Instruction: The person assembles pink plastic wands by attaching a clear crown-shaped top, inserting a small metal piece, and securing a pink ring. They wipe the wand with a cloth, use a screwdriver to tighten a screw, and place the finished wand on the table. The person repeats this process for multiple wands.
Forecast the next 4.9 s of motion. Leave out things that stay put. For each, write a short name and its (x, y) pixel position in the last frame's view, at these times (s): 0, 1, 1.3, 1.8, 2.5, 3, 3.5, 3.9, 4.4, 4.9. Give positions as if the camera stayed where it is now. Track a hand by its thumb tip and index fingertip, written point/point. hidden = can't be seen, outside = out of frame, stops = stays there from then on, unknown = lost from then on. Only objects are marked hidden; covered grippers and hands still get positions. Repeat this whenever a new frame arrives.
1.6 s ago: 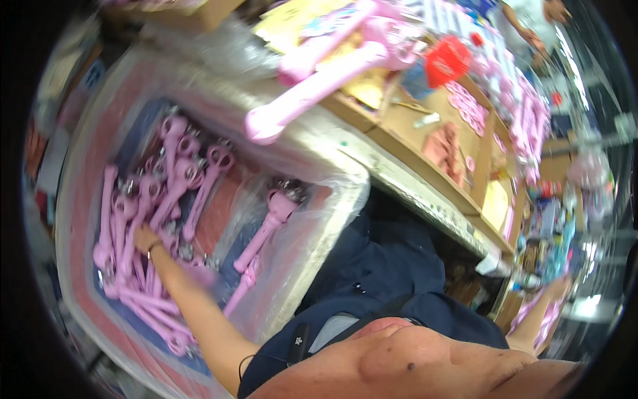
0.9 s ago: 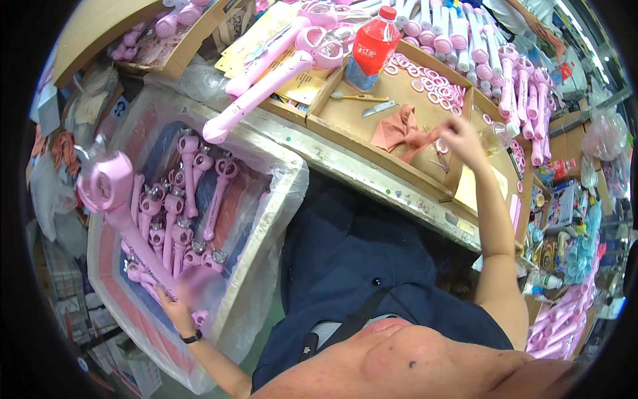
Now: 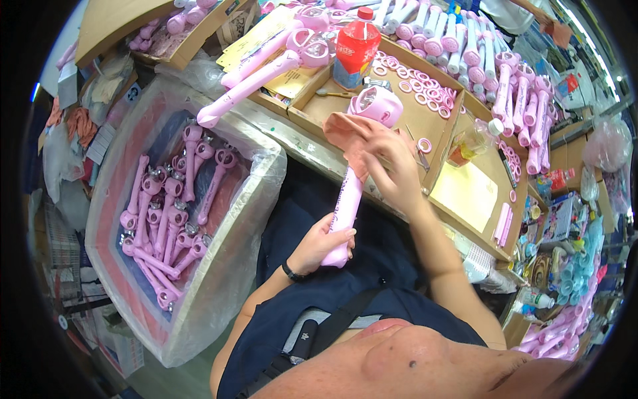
pink wand with silver crown: (353, 182) (385, 171) (386, 146) (262, 164) (263, 170) (270, 176) (276, 193) (306, 199) (332, 221) (326, 207)
salmon wiping cloth: (353, 138) (366, 125) (336, 183) (332, 216) (341, 244) (343, 254) (364, 181) (339, 161) (327, 145) (382, 181)
left hand: (353, 231)/(351, 224) (330, 218)/(351, 209) (289, 198)/(309, 186) (275, 156)/(275, 140) (258, 158)/(267, 135) (253, 192)/(271, 131) (282, 168)/(272, 143) (322, 203)/(284, 156) (348, 236)/(325, 171) (340, 211)/(302, 165)
right hand: (370, 156)/(368, 144) (409, 124)/(403, 107) (340, 173)/(343, 156) (319, 216)/(331, 195) (339, 234)/(330, 220) (335, 211)/(336, 243) (380, 184)/(363, 171) (300, 167)/(351, 120) (381, 155)/(353, 147) (376, 172)/(364, 153)

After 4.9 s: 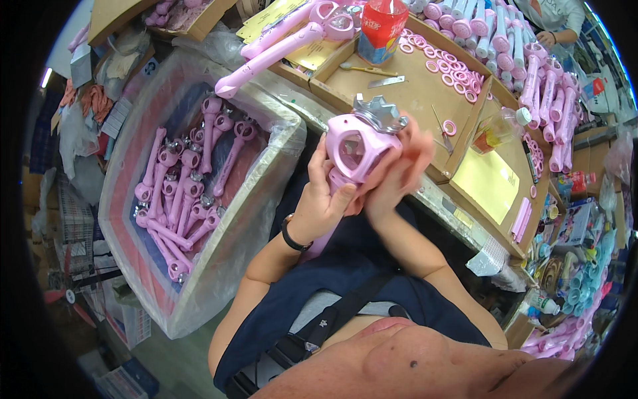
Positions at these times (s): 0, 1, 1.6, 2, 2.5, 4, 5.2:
pink wand with silver crown: (344, 183) (341, 201) (290, 169) (276, 148) (300, 150) (298, 167) (308, 169)
salmon wiping cloth: (404, 160) (402, 179) (418, 94) stops
left hand: (359, 188)/(322, 137) (328, 168)/(362, 165) (258, 139)/(307, 137) (218, 122)/(255, 95) (263, 113)/(252, 101) (256, 137)/(302, 120) (264, 134)/(310, 122)
right hand: (398, 149)/(387, 129) (387, 155)/(394, 133) (416, 89)/(436, 71) (326, 247)/(324, 213) (332, 234)/(333, 206) (445, 185)/(451, 172) (438, 138)/(450, 134)

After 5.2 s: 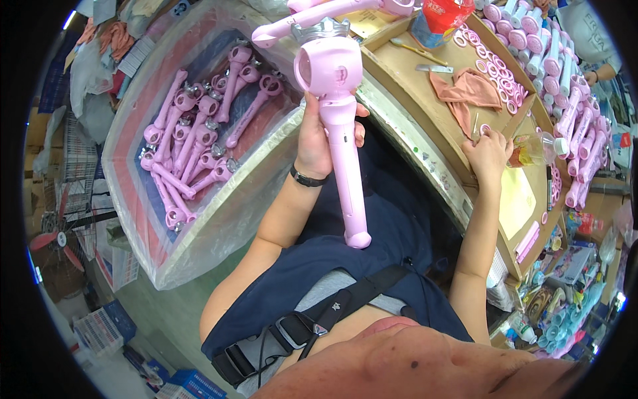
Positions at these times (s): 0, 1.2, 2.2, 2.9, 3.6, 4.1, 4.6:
pink wand with silver crown: (341, 140) (337, 133) (360, 142) (323, 132) (334, 131) (331, 129) (321, 126)
small red-handled screwdriver: (475, 130) (402, 144) (404, 155) (404, 153) (396, 150) (400, 142) (420, 153)
left hand: (300, 92)/(353, 91) (369, 136)/(328, 95) (380, 152)/(347, 118) (335, 117)/(335, 96) (359, 139)/(333, 92) (359, 137)/(323, 87) (314, 106)/(327, 92)
right hand: (472, 139)/(483, 138) (405, 159)/(415, 147) (410, 157)/(404, 162) (405, 163)/(415, 152) (394, 159)/(402, 149) (402, 150)/(405, 146) (418, 165)/(412, 146)

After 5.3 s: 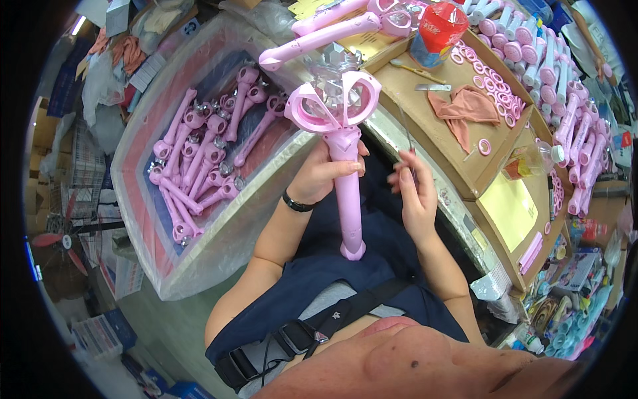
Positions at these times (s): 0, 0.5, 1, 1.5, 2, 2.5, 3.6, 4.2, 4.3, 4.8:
pink wand with silver crown: (344, 158) (343, 150) (345, 144) (349, 151) (355, 155) (348, 153) (350, 153) (347, 145) (350, 147) (353, 149)
small red-handled screwdriver: (411, 146) (402, 154) (394, 161) (386, 168) (425, 99) (448, 152) (491, 154) (419, 109) (409, 96) (409, 98)
left hand: (356, 165)/(363, 146) (352, 157)/(359, 133) (349, 157)/(371, 137) (361, 172)/(367, 156) (358, 174)/(375, 141) (352, 171)/(372, 131) (357, 170)/(370, 133) (311, 111)/(364, 115) (318, 114)/(364, 121) (325, 133)/(365, 126)
right hand: (401, 170)/(400, 148) (364, 182)/(373, 148) (347, 231)/(351, 203) (365, 207)/(372, 178) (384, 133)/(400, 100) (428, 187)/(445, 161) (472, 180)/(470, 163) (395, 145)/(395, 132) (388, 134)/(391, 124) (397, 128)/(400, 117)

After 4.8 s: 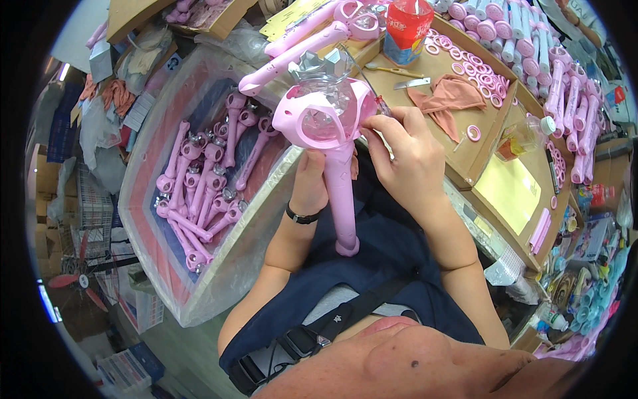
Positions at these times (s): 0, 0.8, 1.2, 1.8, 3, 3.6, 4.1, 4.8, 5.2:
pink wand with silver crown: (336, 160) (334, 165) (320, 159) (319, 158) (310, 141) (334, 143) (330, 147) (333, 151) (339, 146)
small red-handled screwdriver: (379, 101) (394, 106) (435, 151) (372, 166) (358, 189) (366, 188) (364, 191) (364, 195) (370, 190)
left hand: (305, 150)/(346, 136) (291, 152)/(347, 140) (281, 131)/(328, 131) (290, 137)/(326, 135) (264, 124)/(315, 111) (347, 155)/(340, 130) (297, 131)/(332, 108) (288, 139)/(336, 108) (348, 154)/(348, 126)
right hand: (373, 132)/(373, 122) (395, 149)/(388, 147) (415, 172)/(416, 156) (380, 184)/(384, 170) (342, 234)/(345, 195) (345, 227)/(356, 193) (347, 230)/(354, 198) (347, 235)/(352, 202) (349, 228)/(359, 197)

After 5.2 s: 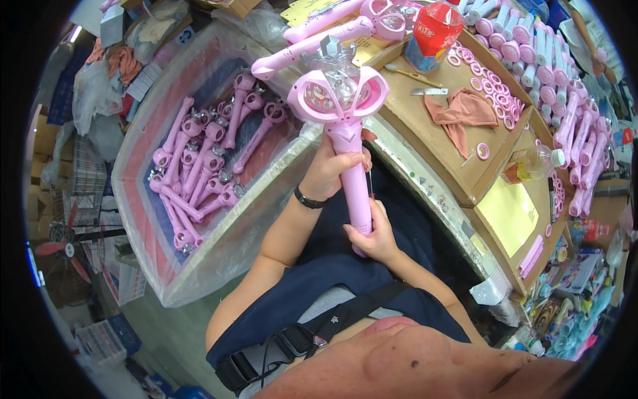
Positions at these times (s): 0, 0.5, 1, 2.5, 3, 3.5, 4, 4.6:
pink wand with silver crown: (348, 145) (335, 152) (338, 152) (369, 141) (364, 139) (328, 160) (337, 160) (342, 154)
small red-handled screwdriver: (372, 194) (398, 187) (390, 169) (406, 188) (401, 182) (403, 194) (391, 183) (401, 162)
left hand: (358, 155)/(361, 125) (293, 121)/(343, 107) (309, 126)/(337, 106) (381, 177)/(345, 105) (374, 174)/(338, 107) (304, 139)/(338, 131) (351, 167)/(337, 123) (359, 161)/(334, 109)
right hand: (346, 229)/(360, 198) (386, 207)/(391, 180) (397, 186)/(400, 171) (411, 180)/(400, 199) (410, 179)/(402, 187) (394, 202)/(387, 213) (394, 195)/(393, 189) (406, 172)/(412, 166)

